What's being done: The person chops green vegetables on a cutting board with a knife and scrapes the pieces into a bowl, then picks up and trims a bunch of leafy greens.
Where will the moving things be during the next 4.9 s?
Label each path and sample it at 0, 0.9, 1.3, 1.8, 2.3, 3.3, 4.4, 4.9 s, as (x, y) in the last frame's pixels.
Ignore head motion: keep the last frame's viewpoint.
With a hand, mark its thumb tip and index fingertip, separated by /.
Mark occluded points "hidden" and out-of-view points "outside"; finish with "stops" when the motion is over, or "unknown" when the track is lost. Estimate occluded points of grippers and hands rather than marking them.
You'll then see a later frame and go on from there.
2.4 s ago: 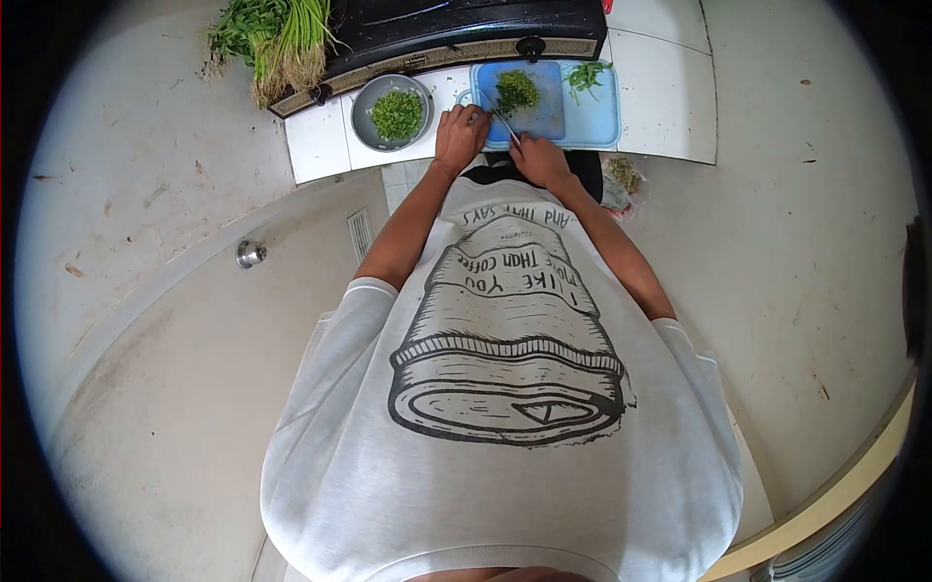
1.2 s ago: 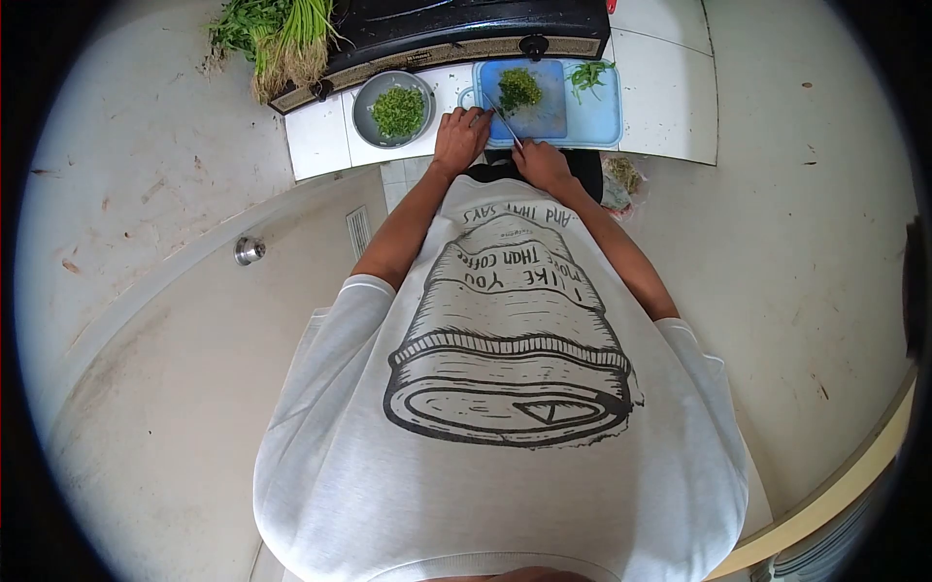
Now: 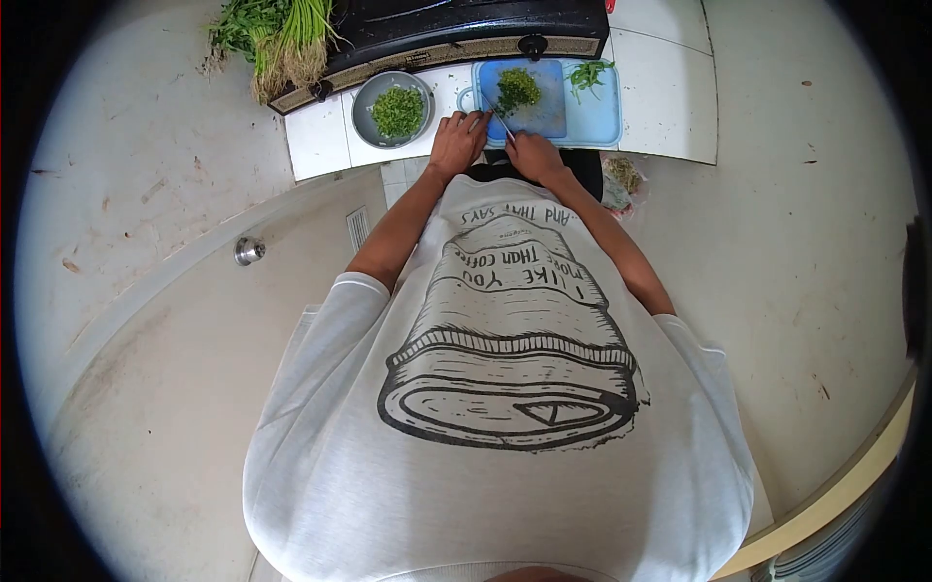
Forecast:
red-handled kitchen knife: (505, 127) (507, 129) (511, 129) (512, 125) (511, 130) (509, 131) (517, 125) (530, 116)
left hand: (483, 135)/(491, 112) (481, 141)/(489, 113) (484, 140)/(489, 114) (486, 135)/(482, 111) (485, 138)/(487, 114) (483, 140)/(489, 113) (482, 138)/(482, 113) (502, 119)/(507, 96)
right hand: (506, 144)/(520, 146) (507, 144)/(522, 150) (514, 150)/(528, 150) (513, 145)/(529, 149) (512, 150)/(528, 153) (516, 154)/(529, 154) (519, 145)/(532, 148) (532, 129)/(549, 134)

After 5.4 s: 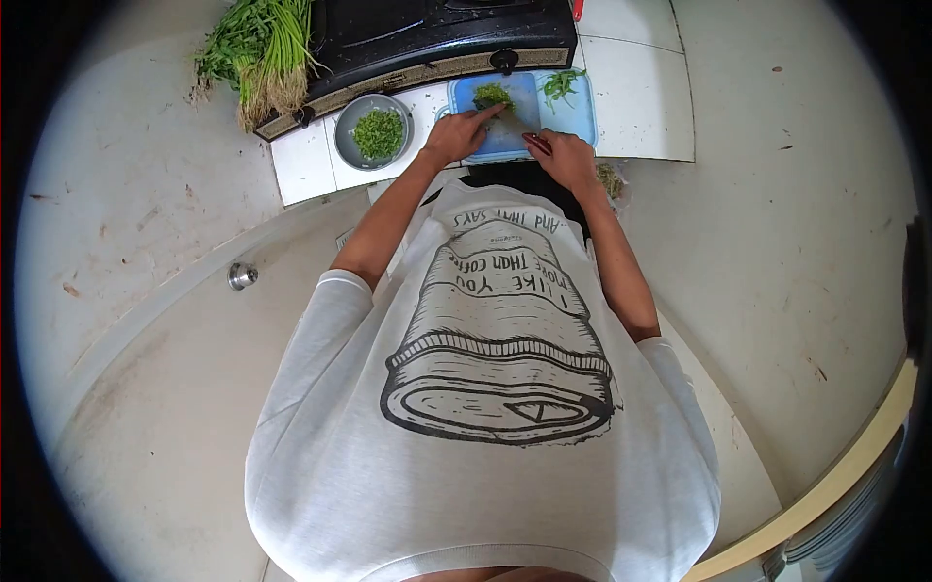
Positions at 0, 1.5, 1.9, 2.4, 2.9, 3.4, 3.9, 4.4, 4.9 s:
red-handled kitchen knife: (520, 129) (509, 125) (513, 128) (519, 130) (528, 133) (592, 144) (598, 158) (599, 159) (591, 155)
left hand: (484, 131)/(503, 104) (458, 136)/(458, 113) (473, 139)/(475, 109) (478, 132)/(487, 100) (473, 119)/(478, 96) (552, 112)/(574, 96) (546, 99)/(555, 93) (549, 114)/(561, 110) (547, 108)/(555, 109)
right hand: (530, 146)/(541, 145) (520, 137)/(530, 137) (531, 146)/(538, 136) (537, 148)/(542, 140) (544, 155)/(551, 149) (589, 169)/(595, 170) (591, 177)/(594, 182) stops

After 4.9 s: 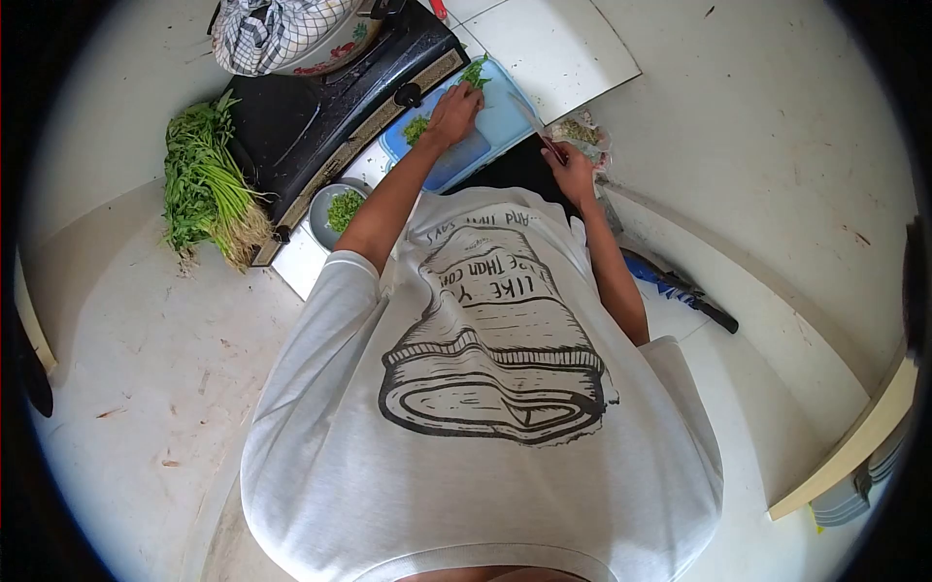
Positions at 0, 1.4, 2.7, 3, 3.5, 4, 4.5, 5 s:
red-handled kitchen knife: (536, 127) (471, 74) (483, 70) (478, 75) (472, 81) (474, 72) (470, 70) (442, 88)
leafy green sprig: (476, 87) (458, 97) (473, 101) (472, 104) (470, 112) (468, 122) (452, 136) (443, 146)
left hand: (472, 109)/(479, 106) (446, 87)/(447, 87) (465, 91)/(469, 87) (466, 99)/(470, 95) (469, 105)/(474, 104) (470, 114)/(475, 112) (454, 130)/(461, 129) (440, 134)/(452, 136)
right hand: (545, 151)/(553, 148) (474, 104)/(479, 101) (485, 103)/(487, 100) (478, 106)/(485, 102) (473, 113)/(477, 107) (472, 109)/(474, 104) (464, 106)/(467, 106) (447, 126)/(450, 123)

